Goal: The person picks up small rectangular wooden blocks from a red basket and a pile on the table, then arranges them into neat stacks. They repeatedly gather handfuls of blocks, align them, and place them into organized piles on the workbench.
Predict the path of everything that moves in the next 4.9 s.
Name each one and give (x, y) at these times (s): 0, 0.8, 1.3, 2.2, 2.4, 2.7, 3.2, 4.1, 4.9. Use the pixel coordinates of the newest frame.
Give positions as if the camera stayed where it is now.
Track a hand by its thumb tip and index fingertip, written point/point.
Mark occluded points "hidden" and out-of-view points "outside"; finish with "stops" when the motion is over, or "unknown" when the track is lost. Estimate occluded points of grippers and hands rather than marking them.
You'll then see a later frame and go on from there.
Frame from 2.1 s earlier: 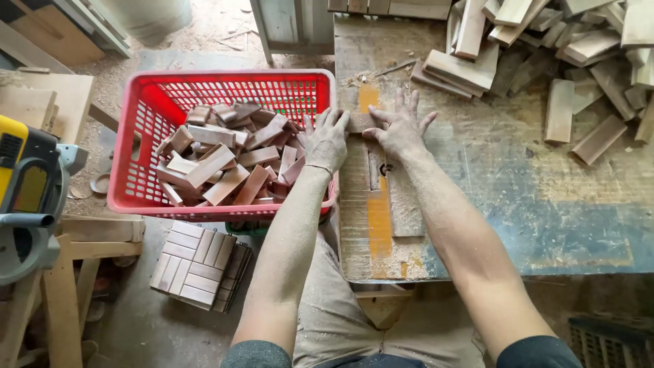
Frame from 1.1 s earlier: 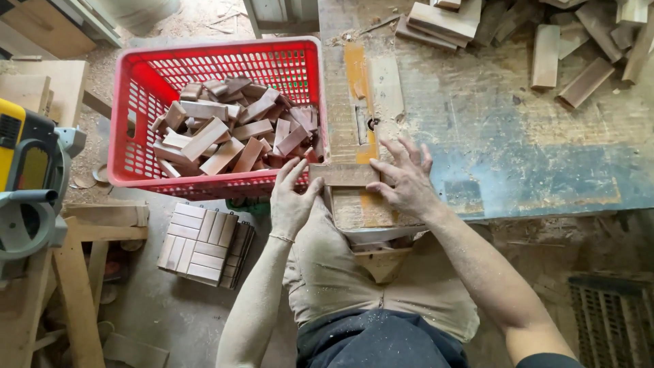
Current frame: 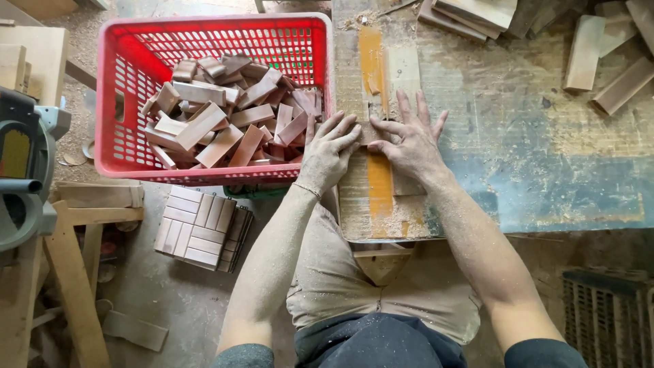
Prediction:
brown wooden block: (366, 133) (367, 123) (367, 117) (361, 60) (358, 40) (358, 43) (161, 140) (206, 114) hidden
left hand: (360, 145)/(362, 127) (360, 137)/(361, 119) (361, 132)/(362, 113) (358, 82)/(359, 63) (353, 63)/(355, 45) (351, 63)/(354, 47) (193, 152)/(163, 138) (396, 62)/(386, 24) (593, 63)/(581, 18)
right hand: (368, 146)/(371, 120) (368, 136)/(371, 110) (368, 132)/(369, 105) (366, 76)/(365, 48) (362, 56)/(361, 29) (370, 55)/(365, 39) (425, 121)/(428, 96) (528, 88)/(544, 67) outside

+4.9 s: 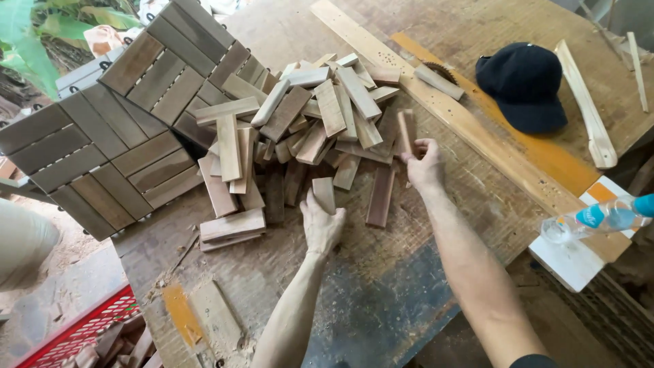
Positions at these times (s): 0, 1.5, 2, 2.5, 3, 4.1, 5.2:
small bunch of wooden blocks: (324, 195) (333, 216) (333, 250) (346, 249) (331, 287) (289, 290) (291, 300)
left hand: (340, 215)/(311, 190) (342, 222)/(334, 207) (358, 261)/(325, 213) (333, 253)/(310, 237) (360, 298)/(323, 245) (244, 297)/(208, 280) (363, 167)/(318, 147)
right hand: (400, 156)/(416, 143) (344, 240)/(342, 207) (337, 267)/(333, 227) (347, 247)/(362, 231) (340, 300)/(336, 251) (310, 288)/(276, 263) (377, 196)/(401, 171)

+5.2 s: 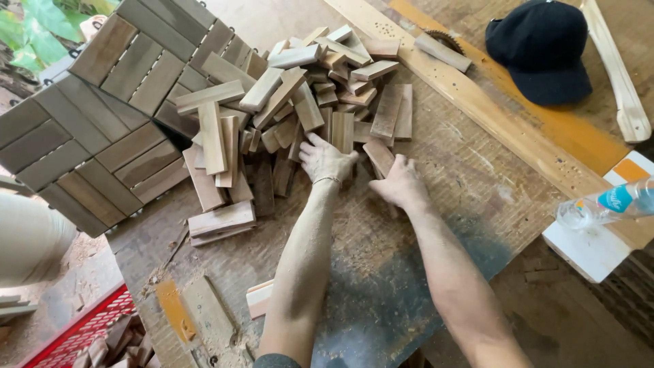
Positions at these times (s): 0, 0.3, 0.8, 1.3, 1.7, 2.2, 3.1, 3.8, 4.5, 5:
small bunch of wooden blocks: (263, 298) (263, 298) (263, 298) (263, 298) (263, 298) (263, 298) (263, 298) (263, 298) (263, 298) (286, 262)
bunch of pale wooden blocks: (380, 158) (398, 105) (390, 116) (384, 140) (396, 172) (396, 219) (385, 248) (391, 237) (380, 229) (334, 220)
left hand: (358, 155)/(308, 135) (331, 164)/(322, 149) (367, 159)/(361, 133) (356, 171)/(352, 168) (400, 199)/(387, 184) (412, 253)/(388, 199) (384, 235)/(367, 231) (376, 219)/(352, 216) (347, 311)/(323, 291) (310, 266)/(286, 244)
right hand: (371, 187)/(398, 159) (373, 121)/(400, 104) (395, 130)/(424, 106) (409, 144)/(417, 131) (386, 191)/(399, 162) (395, 239)/(404, 218) (392, 288)/(397, 230) (398, 244)/(418, 210) (371, 266)/(388, 202) (332, 251)/(338, 190)

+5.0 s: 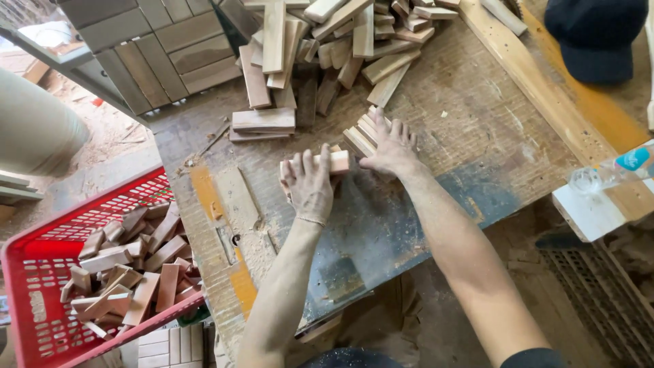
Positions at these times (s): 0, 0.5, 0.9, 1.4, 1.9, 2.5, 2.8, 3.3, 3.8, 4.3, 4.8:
small bunch of wooden blocks: (317, 166) (324, 168) (319, 176) (302, 176) (318, 167) (306, 162) (308, 159) (318, 154) (318, 155) (296, 151) (295, 141)
bunch of pale wooden blocks: (370, 135) (379, 142) (380, 150) (379, 156) (354, 181) (345, 183) (343, 184) (338, 185) (332, 187) (319, 182) (312, 171)
flat wooden block: hidden hidden hidden hidden hidden (371, 206) (371, 206) (371, 206) (371, 206) (371, 206) (326, 208)
left hand: (337, 176)/(323, 147) (322, 190)/(307, 171) (337, 195)/(314, 173) (311, 190)/(273, 162) (314, 172)/(302, 149) (311, 188)/(275, 187) (304, 172)/(268, 167) (334, 171)/(281, 129) (290, 171)/(276, 148) (330, 211)/(289, 153) (317, 189)/(288, 155)
right hand: (362, 164)/(380, 109) (364, 173)/(390, 122) (362, 182)/(393, 133) (358, 185)/(393, 140) (330, 216)/(360, 168) (319, 142)/(310, 122) (335, 145)/(325, 127) (339, 148)/(338, 130) (340, 150)/(343, 126) (364, 173)/(341, 144) (340, 213)/(336, 205)

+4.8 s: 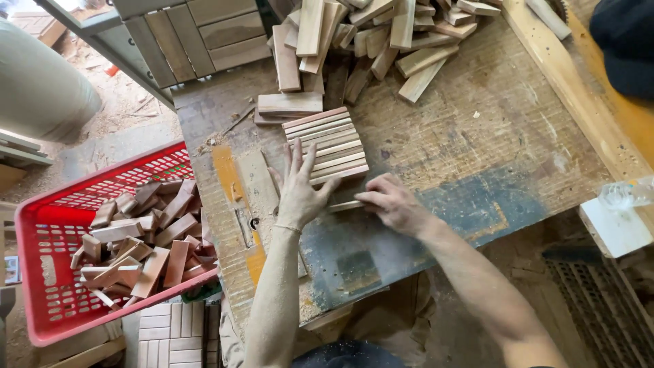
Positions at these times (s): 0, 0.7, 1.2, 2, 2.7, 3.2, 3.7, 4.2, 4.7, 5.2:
flat wooden block: (349, 201) (337, 182) stops
long pale wooden plank: hidden hidden (422, 77) (464, 110) (542, 50) (542, 67) stops
bunch of tan wooden blocks: hidden hidden hidden outside outside outside outside (457, 50) (438, 126) (457, 129)
left hand: (343, 181)/(316, 143) (281, 90)/(244, 84) (325, 53)/(289, 21) outside (389, 27)/outside (393, 30)/outside (390, 28)/outside (437, 68)/(443, 38) (453, 149)/(431, 136) (461, 143)/(435, 121)
right hand: (362, 208)/(359, 199) (354, 116)/(365, 93) (391, 79)/(426, 55) (454, 132)/(480, 100) (541, 97)/(568, 57) (451, 50)/(475, 31) (427, 6)/outside (444, 92)/(443, 84) (460, 154)/(484, 147) (429, 166)/(450, 126)

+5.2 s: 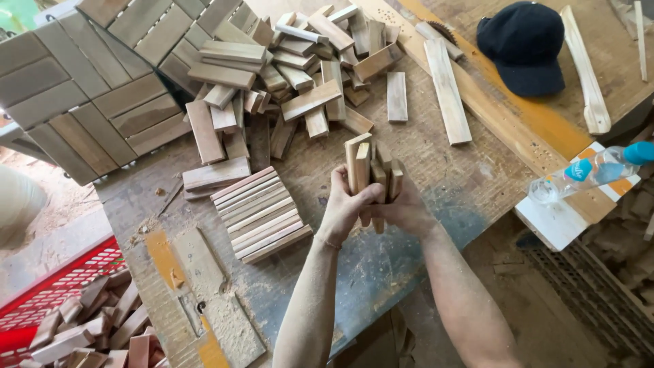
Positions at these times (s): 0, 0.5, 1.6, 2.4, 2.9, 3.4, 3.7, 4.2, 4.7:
bunch of tan wooden blocks: (371, 176) (371, 211) (351, 221) (334, 248) (296, 269) (291, 261) (289, 260) (289, 260) hidden
tan wooden block: (355, 122) (355, 122) (355, 122) (355, 122) (355, 122) (355, 122) (355, 122) (355, 120) (401, 65)
left hand: (379, 188)/(355, 168) (384, 228)/(339, 194) (371, 246)/(331, 195) (353, 290)/(316, 216) (292, 307)/(248, 264) (294, 303)/(238, 259) (316, 222)/(272, 189) (304, 82)/(289, 47) (309, 70)/(322, 16)
right hand: (354, 218)/(362, 176) (370, 235)/(378, 210) (339, 251)/(346, 217) (333, 274)/(329, 227) (326, 275)/(305, 252) (314, 281)/(321, 226) (346, 205)/(352, 174) (351, 127)/(355, 104) (409, 77)/(415, 53)

